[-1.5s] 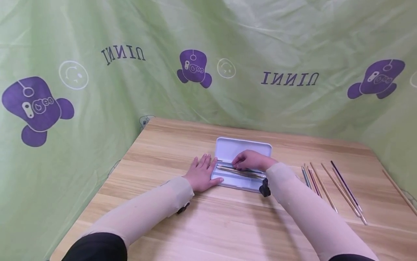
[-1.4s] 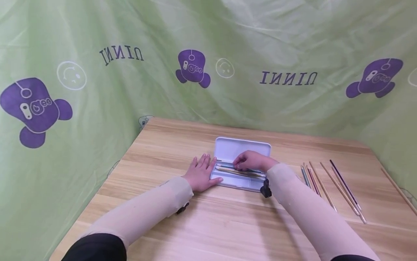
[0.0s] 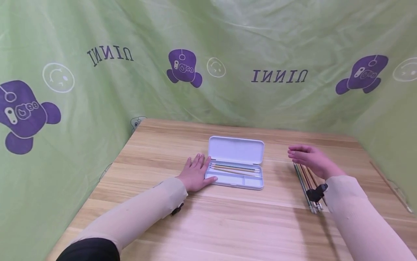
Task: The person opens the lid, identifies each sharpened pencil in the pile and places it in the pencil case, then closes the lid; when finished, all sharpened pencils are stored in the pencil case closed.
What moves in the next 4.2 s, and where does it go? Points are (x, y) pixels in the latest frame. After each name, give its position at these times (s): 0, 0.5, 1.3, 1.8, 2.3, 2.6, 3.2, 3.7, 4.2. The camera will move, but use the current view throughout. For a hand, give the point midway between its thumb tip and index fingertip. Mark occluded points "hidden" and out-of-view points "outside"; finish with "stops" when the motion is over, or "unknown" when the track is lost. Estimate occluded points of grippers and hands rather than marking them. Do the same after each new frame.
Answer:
yellow pencil: (312, 181) (312, 181) (317, 184) (317, 185) (317, 183) (313, 174) (294, 160) (272, 149) (250, 152)
right hand: (291, 153) (308, 163) (309, 174) (310, 175) (312, 172) (310, 162) (291, 152) (269, 143) (246, 145)

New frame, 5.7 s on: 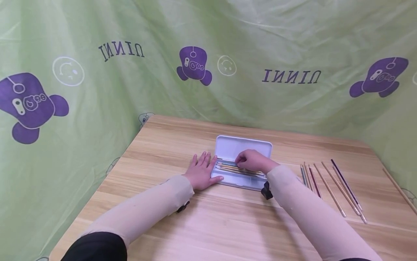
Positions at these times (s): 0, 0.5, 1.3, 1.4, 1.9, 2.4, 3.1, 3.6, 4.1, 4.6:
red pencil: (315, 183) (315, 183) (315, 183) (315, 183) (315, 183) (315, 183) (315, 183) (315, 183) (325, 188) (331, 178)
right hand: (238, 166) (249, 158) (293, 156) (298, 158) (320, 169) (328, 172) (319, 175) (317, 179) (319, 180) (318, 171)

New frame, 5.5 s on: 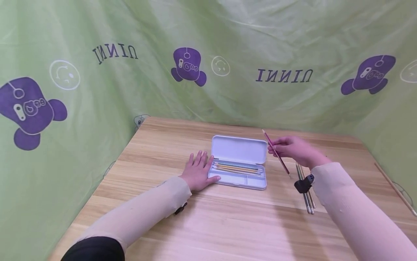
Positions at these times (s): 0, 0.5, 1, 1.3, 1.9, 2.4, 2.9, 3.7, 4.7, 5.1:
red pencil: (277, 154) (255, 156) (240, 162) (237, 166) (237, 171) stops
right hand: (272, 148) (248, 153) (234, 160) (231, 165) (233, 168) (247, 163) (279, 152) (310, 167) (305, 176) (305, 174)

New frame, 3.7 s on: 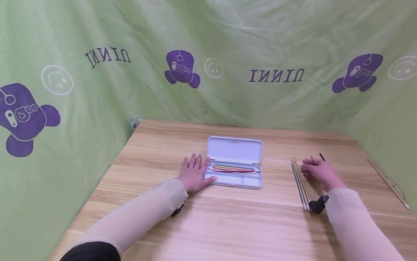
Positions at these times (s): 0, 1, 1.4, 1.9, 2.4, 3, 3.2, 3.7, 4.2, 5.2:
yellow wooden pencil: (302, 182) (302, 182) (303, 181) (299, 169) (286, 161) (261, 152) (253, 154) (238, 160) (233, 166) (231, 169)
right hand: (304, 165) (300, 174) (300, 172) (296, 158) (282, 152) (255, 144) (246, 147) (229, 158) (224, 165) (232, 172)

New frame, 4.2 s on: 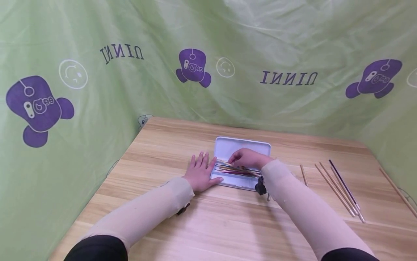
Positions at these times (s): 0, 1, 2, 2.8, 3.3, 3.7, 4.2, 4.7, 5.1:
grey-green pencil: (268, 198) (268, 198) (268, 198) (268, 198) (268, 198) (268, 198) (277, 184) (278, 182) (280, 165)
right hand: (231, 166) (239, 173) (279, 153) (310, 164) (282, 165) (278, 166) (275, 172) (276, 169) (279, 151)

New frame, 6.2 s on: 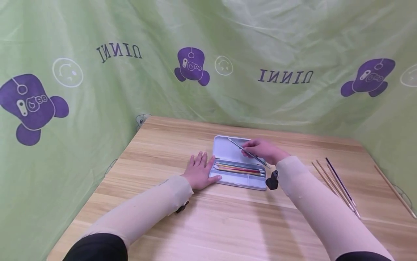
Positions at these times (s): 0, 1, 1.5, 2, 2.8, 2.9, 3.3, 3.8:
light blue metal pencil case: (239, 162) (239, 162) (239, 162) (239, 162) (239, 161) (239, 161) (239, 162) (239, 171)
grey-green pencil: (249, 153) (240, 166) (240, 166) (240, 166) (240, 166) (240, 166) (240, 166) hidden
right hand: (243, 151) (239, 164) (257, 143) unknown

